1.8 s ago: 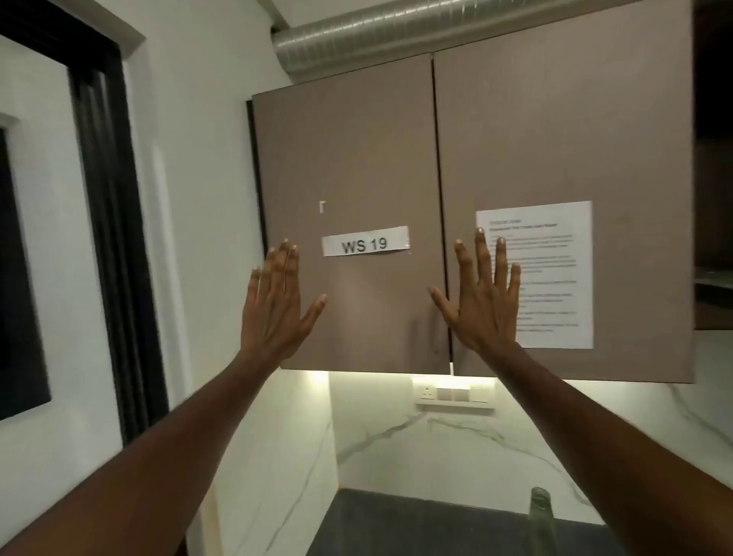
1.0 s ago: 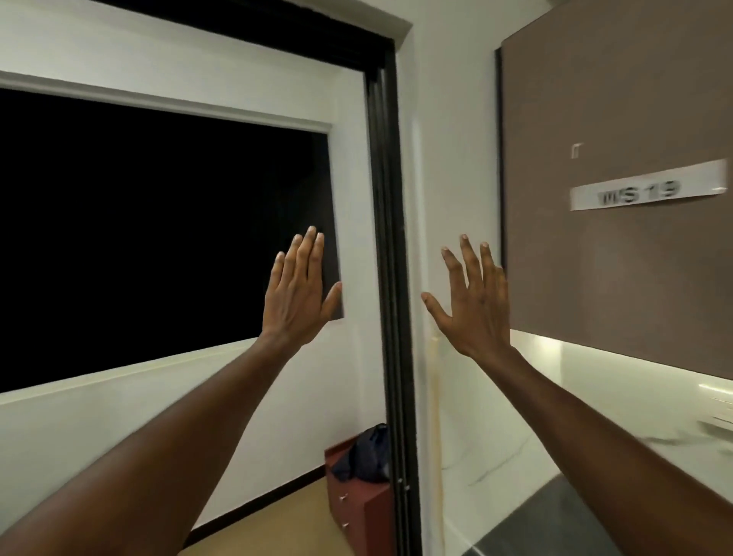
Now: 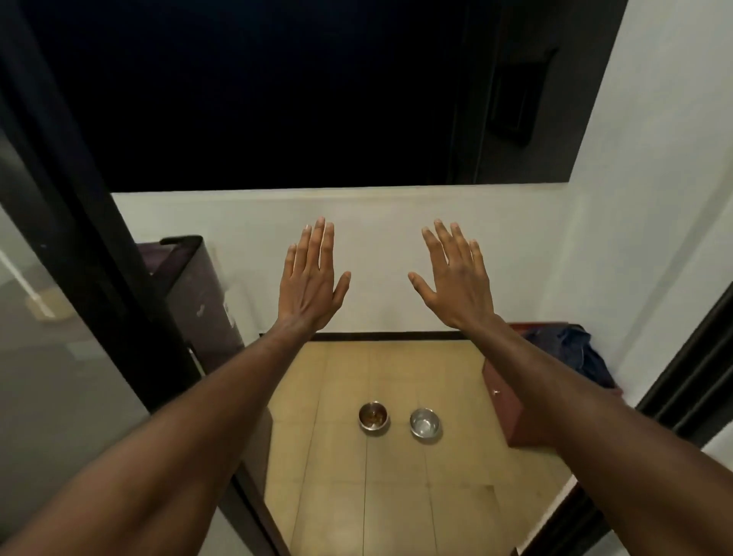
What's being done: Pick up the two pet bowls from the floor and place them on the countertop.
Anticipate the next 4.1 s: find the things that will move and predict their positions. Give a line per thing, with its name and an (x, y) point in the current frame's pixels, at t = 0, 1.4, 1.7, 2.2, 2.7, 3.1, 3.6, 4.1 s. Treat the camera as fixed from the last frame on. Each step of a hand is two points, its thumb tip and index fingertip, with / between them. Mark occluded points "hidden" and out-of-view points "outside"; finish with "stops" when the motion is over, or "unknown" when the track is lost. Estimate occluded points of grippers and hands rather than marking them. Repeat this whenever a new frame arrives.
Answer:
steel bowl with kibble: (373, 416) (373, 416) (373, 416) (372, 418) (378, 406) (380, 359) (383, 272) (360, 238)
steel water bowl: (425, 423) (425, 423) (425, 423) (426, 429) (426, 424) (426, 372) (427, 275) (432, 249)
left hand: (346, 271)/(324, 229) (370, 362)/(364, 348) (373, 401)/(365, 389) (362, 423)/(361, 436) (372, 413)/(375, 417) (375, 363)/(377, 366) (376, 274)/(380, 278) (351, 239)/(354, 244)
right hand: (413, 273)/(430, 231) (404, 372)/(414, 360) (412, 404)/(423, 397) (431, 431)/(438, 441) (432, 427)/(428, 431) (433, 374)/(425, 376) (435, 276)/(426, 281) (450, 251)/(437, 256)

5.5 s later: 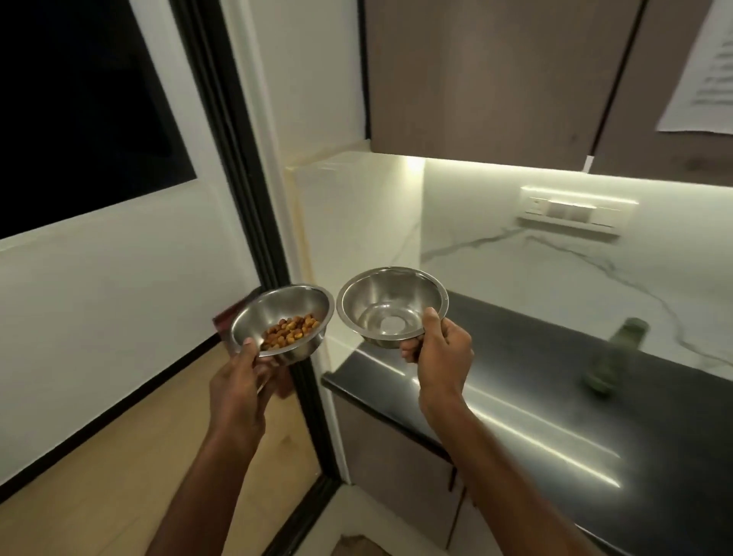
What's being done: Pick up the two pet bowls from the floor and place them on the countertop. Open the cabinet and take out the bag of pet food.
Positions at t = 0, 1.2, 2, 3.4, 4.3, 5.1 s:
steel bowl with kibble: (282, 323) (474, 328) (478, 345) (503, 328) stops
steel water bowl: (392, 306) (553, 361) (554, 383) (564, 366) stops
brown cabinet door with instruction sheet: (676, 92) (676, 92) (676, 92) (676, 92) (676, 92) outside
left hand: (262, 341)/(276, 344) (454, 339)/(460, 343) (453, 351)/(460, 361) (646, 39)/outside outside outside
right hand: (438, 311)/(416, 331) (574, 382)/(556, 381) (573, 404)/(554, 412) (646, 130)/outside (652, 158)/(650, 88) outside

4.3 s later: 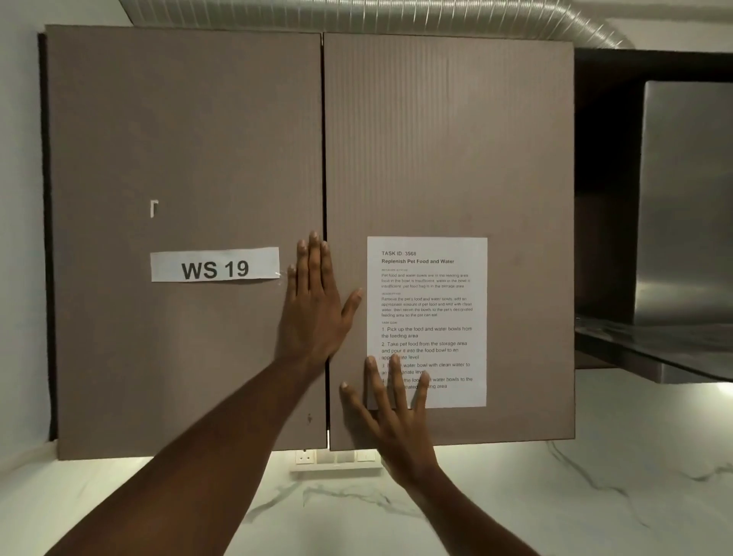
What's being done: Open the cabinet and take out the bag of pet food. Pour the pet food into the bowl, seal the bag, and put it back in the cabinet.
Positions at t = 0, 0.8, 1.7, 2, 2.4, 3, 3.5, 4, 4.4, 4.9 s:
brown cabinet door with instruction sheet: (449, 241) (491, 249) (702, 186) (714, 218) (693, 220) (636, 282) stops
yellow pet food bag: hidden hidden (432, 340) (432, 340) (432, 340) (432, 340) (425, 338) (442, 355) outside outside
left hand: (359, 286)/(317, 243) (432, 255)/(378, 239) outside outside outside (405, 345)/(380, 343) (403, 319)/(397, 331) (404, 347)/(400, 350) outside outside
right hand: (379, 426)/(357, 378) (464, 411)/(478, 323) outside outside outside (456, 332)/(473, 339) (443, 314)/(438, 330) (467, 331)/(459, 354) outside outside

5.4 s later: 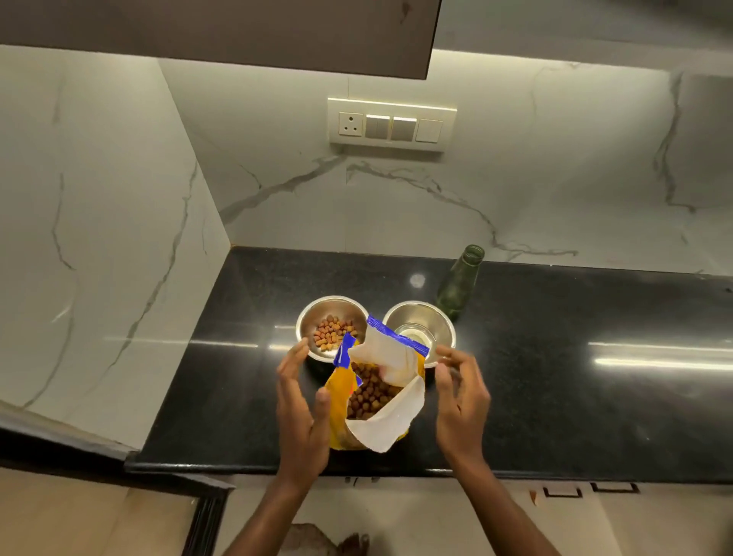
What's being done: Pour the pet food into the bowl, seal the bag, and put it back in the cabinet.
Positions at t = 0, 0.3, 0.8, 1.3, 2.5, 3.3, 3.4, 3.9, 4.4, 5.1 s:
yellow pet food bag: (377, 392) (384, 426) (375, 405) (366, 401) (373, 357) (368, 355) (367, 354) (366, 356) (371, 358) (372, 356)
left hand: (324, 381)/(306, 349) (388, 352)/(389, 316) (348, 384)/(337, 359) (333, 374)/(341, 363) (313, 335)/(361, 341) (309, 333)/(357, 334) (310, 333)/(357, 335) (307, 334)/(356, 335) (316, 334)/(363, 339) (317, 330)/(366, 335)
right hand: (441, 364)/(436, 354) (384, 363)/(382, 333) (394, 385)/(396, 350) (396, 378)/(397, 362) (366, 295)/(381, 310) (358, 290)/(380, 307) (358, 290)/(379, 307) (356, 294)/(376, 306) (363, 292)/(384, 307) (365, 288)/(388, 305)

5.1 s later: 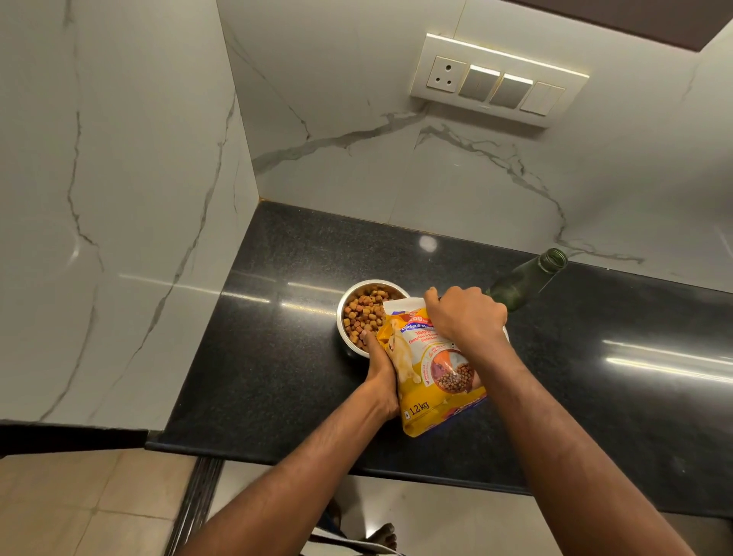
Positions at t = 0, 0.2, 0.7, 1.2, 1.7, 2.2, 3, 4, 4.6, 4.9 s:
yellow pet food bag: (431, 367) (431, 365) (431, 372) (431, 381) (436, 397) (445, 413) (479, 419) (504, 310) (435, 242) (439, 237)
left hand: (368, 327)/(423, 340) (369, 327)/(424, 341) (368, 336)/(420, 348) (367, 326)/(407, 344) (381, 348)/(410, 358) (405, 367)/(405, 369) (458, 448)/(429, 350) (536, 229)/(494, 223) (448, 201)/(414, 210) (449, 203)/(426, 187)
right hand: (432, 288)/(451, 309) (431, 286)/(452, 308) (434, 296)/(450, 316) (455, 316)/(454, 339) (483, 362)/(468, 361) (487, 389)/(488, 366) (514, 463)/(520, 368) (558, 228)/(548, 233) (458, 213)/(470, 220) (481, 207)/(489, 199)

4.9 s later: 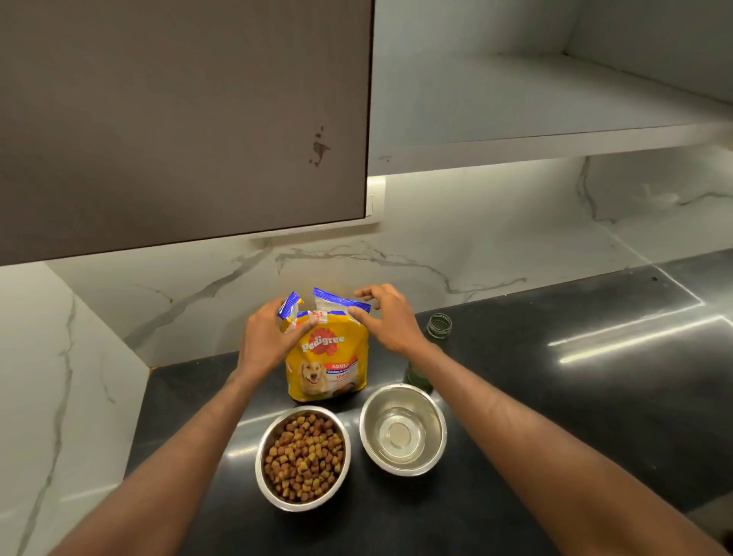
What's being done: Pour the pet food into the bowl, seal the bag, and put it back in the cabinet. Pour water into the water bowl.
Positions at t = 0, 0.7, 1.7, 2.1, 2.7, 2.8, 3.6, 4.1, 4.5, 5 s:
brown cabinet door with instruction sheet: outside outside hidden hidden hidden hidden (634, 155) stops
yellow pet food bag: (326, 350) (346, 362) stops
green bottle: (428, 350) (428, 350) (428, 350) (428, 350) (428, 350) (428, 350) (428, 350) (428, 350) (428, 354) (432, 371)
left hand: (319, 318)/(298, 307) (458, 433)/(416, 343) unknown
right hand: (349, 310)/(357, 297) (513, 399)/(537, 313) unknown

